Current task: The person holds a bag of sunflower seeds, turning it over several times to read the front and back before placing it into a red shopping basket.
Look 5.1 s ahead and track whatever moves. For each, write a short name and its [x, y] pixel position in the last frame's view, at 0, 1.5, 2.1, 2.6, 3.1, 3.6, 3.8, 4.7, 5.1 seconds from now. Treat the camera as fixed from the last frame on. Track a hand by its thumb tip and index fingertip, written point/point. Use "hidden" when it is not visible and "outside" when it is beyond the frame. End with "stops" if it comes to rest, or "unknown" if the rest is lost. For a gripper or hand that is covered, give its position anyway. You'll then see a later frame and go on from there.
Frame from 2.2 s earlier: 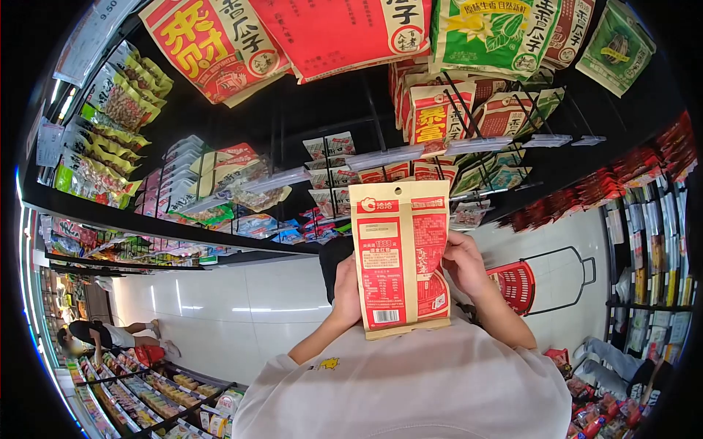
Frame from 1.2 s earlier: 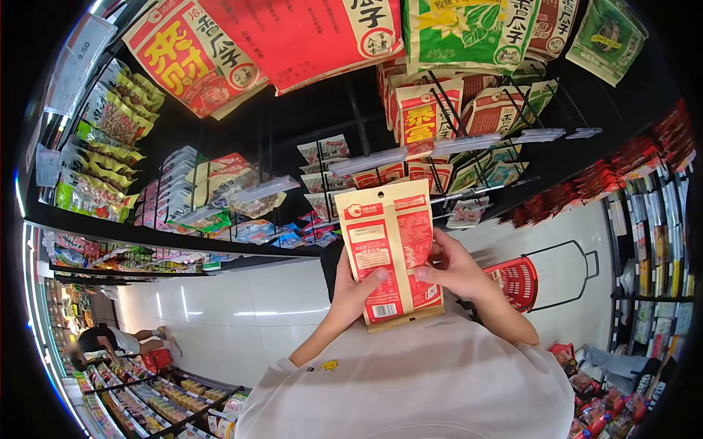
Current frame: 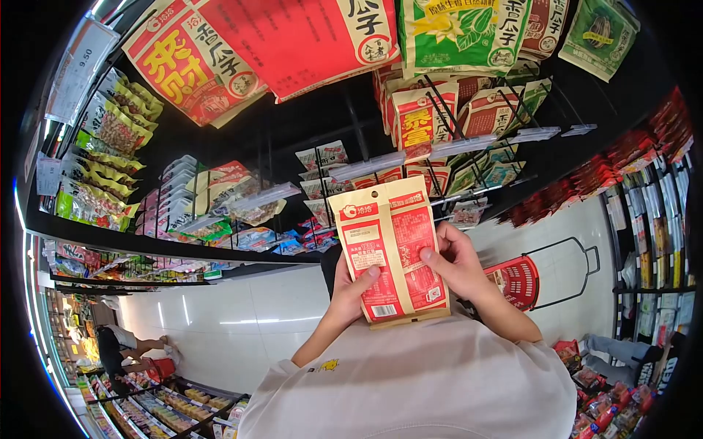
red and tan sunflower seed bag: [390, 251] [405, 268] [393, 305] [383, 306] [276, 302] [270, 320] [275, 329] [254, 344] [283, 353]
left hand: [376, 265]/[369, 239] [389, 268]/[385, 256] [362, 303]/[378, 291] [351, 304]/[373, 298] [267, 315]/[266, 282] [258, 324]/[270, 294] [261, 329]/[278, 306] [239, 344]/[262, 319] [267, 355]/[276, 324]
right hand: [421, 254]/[439, 255] [433, 251]/[444, 267] [429, 275]/[434, 295] [413, 277]/[403, 290] [296, 307]/[309, 318] [280, 335]/[288, 349] [289, 339]/[296, 353] [263, 350]/[268, 349] [313, 358]/[303, 350]

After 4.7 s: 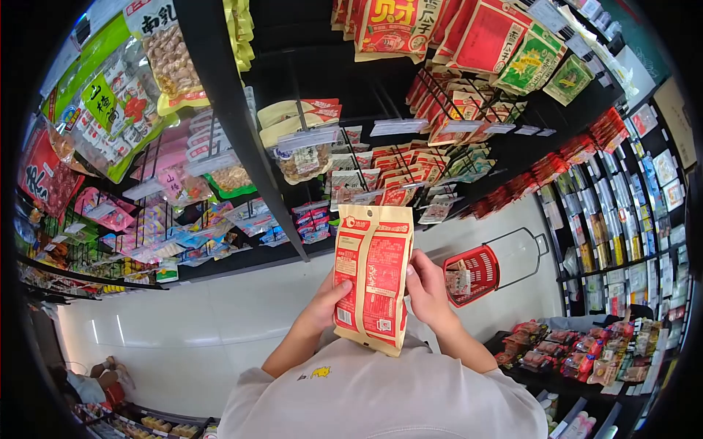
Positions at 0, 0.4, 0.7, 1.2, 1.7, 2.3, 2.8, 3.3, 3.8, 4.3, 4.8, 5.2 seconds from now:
red and tan sunflower seed bag: [372, 275] [405, 277] [441, 283] [469, 306] [457, 324] [474, 274] [459, 240] [433, 219] [434, 226] [390, 241] [350, 253] [359, 257]
left hand: [351, 281]/[360, 256] [390, 284]/[384, 253] [430, 293]/[420, 263] [462, 320]/[444, 293] [461, 358]/[430, 320] [470, 354]/[467, 297] [455, 334]/[456, 273] [431, 286]/[412, 229] [421, 282]/[416, 248] [373, 255]/[364, 215] [311, 252]/[312, 217] [317, 274]/[328, 228]
right hand: [406, 264]/[401, 269] [444, 266]/[430, 264] [473, 268]/[463, 270] [496, 305]/[494, 307] [476, 296]/[465, 300] [492, 252]/[475, 251] [477, 225]/[458, 223] [460, 214]/[440, 210] [461, 227]/[438, 223] [421, 231]/[404, 232] [387, 238]/[374, 240] [396, 245]/[394, 224]

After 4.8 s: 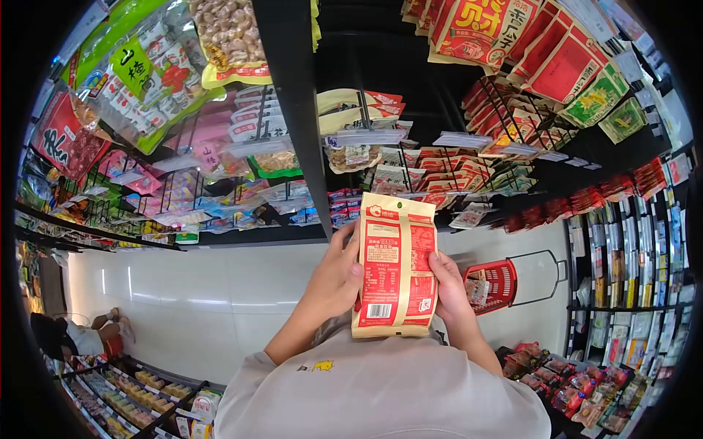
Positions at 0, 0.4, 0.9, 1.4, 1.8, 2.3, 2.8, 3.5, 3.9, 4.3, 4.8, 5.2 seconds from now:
red and tan sunflower seed bag: [397, 266] [406, 272] [397, 281] [397, 287] [381, 272] [381, 274] [399, 282] [422, 287] [476, 296] [533, 307] [544, 306] [541, 285]
left hand: [364, 265]/[364, 222] [369, 291]/[379, 237] [342, 283]/[361, 249] [374, 308]/[367, 243] [361, 292]/[347, 227] [369, 296]/[343, 227] [381, 304]/[361, 236] [408, 308]/[384, 241] [478, 314]/[455, 259] [535, 319]/[521, 275] [544, 315]/[533, 281] [538, 287]/[527, 261]
right hand: [433, 254]/[419, 252] [443, 265]/[443, 241] [458, 289]/[434, 252] [451, 297]/[429, 259] [437, 309]/[417, 275] [423, 288]/[415, 288] [436, 286]/[417, 292] [455, 301]/[444, 315] [487, 312]/[481, 313] [538, 319]/[531, 322] [552, 315]/[546, 314] [555, 291]/[547, 290]

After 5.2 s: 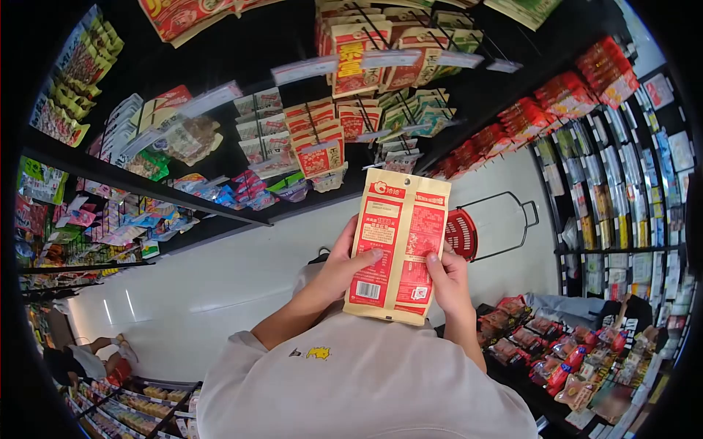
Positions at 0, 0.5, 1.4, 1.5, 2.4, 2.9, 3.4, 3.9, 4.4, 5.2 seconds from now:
red and tan sunflower seed bag: [398, 246] [312, 214] [275, 227] [267, 231] [248, 227] [272, 213] [275, 220] [279, 222] [278, 215] [293, 207]
left hand: [381, 250]/[371, 212] [301, 227]/[291, 204] [263, 240]/[257, 216] [256, 244]/[251, 220] [236, 285]/[223, 236] [258, 297]/[242, 240] [251, 273]/[252, 237] [249, 254]/[252, 259] [246, 246]/[251, 254] [260, 238]/[263, 246]
right hand: [428, 254]/[416, 253] [343, 229]/[360, 242] [303, 232]/[301, 240] [296, 235]/[293, 243] [290, 227]/[282, 241] [318, 224]/[304, 234] [308, 240]/[301, 250] [317, 238]/[308, 251] [319, 227]/[308, 240] [339, 214]/[324, 228]

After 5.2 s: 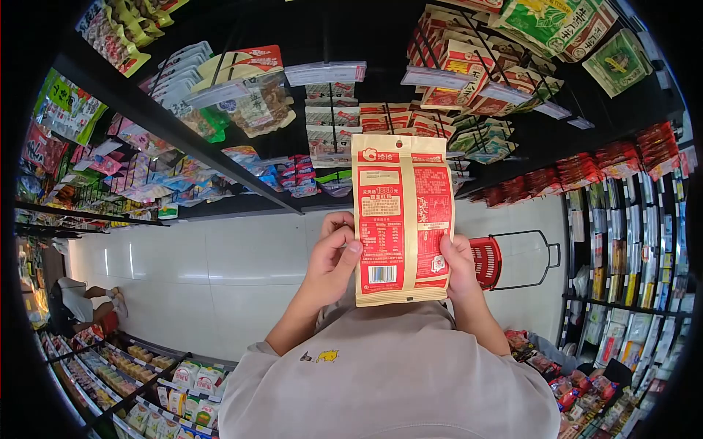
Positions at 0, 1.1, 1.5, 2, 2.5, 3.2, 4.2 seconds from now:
red and tan sunflower seed bag: [403, 218] [418, 236] [420, 238] [405, 238] [373, 232] [376, 217] [388, 224]
left hand: [364, 246]/[360, 253] [399, 271]/[403, 268] [397, 272]/[404, 270] [378, 273]/[383, 276] [350, 277]/[356, 277] [344, 249]/[353, 247] [358, 237]/[367, 231]
right hand: [446, 236]/[427, 246] [455, 261]/[437, 268] [456, 262]/[443, 271] [443, 265]/[429, 272] [420, 257]/[407, 266] [419, 239]/[405, 245] [429, 245]/[414, 251]

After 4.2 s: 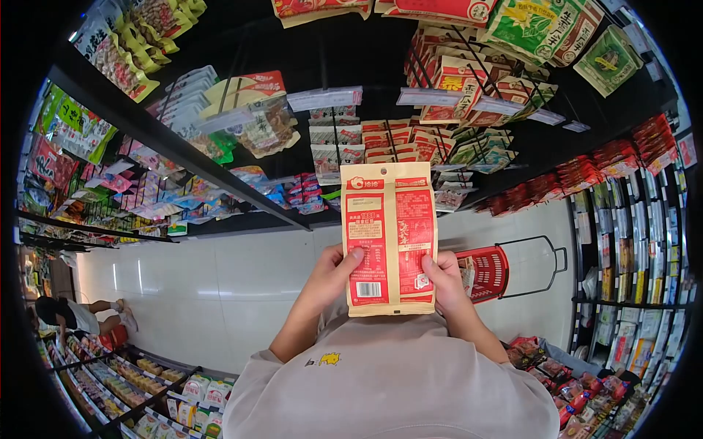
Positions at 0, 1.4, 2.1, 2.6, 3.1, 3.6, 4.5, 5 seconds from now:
red and tan sunflower seed bag: [389, 238] [410, 227] [404, 235] [411, 234] [414, 230] [416, 227] [390, 258] [368, 272]
left hand: [361, 252]/[370, 246] [379, 263]/[377, 264] [375, 271]/[386, 270] [386, 282]/[391, 272] [382, 271]/[390, 269] [383, 274]/[389, 273] [369, 257]/[376, 243] [338, 262]/[375, 251]
right hand: [428, 257]/[414, 263] [447, 243]/[429, 251] [443, 249]/[426, 258] [449, 250]/[430, 257] [451, 246]/[433, 254] [455, 242]/[436, 250] [525, 345]/[529, 302] [543, 424]/[553, 367]

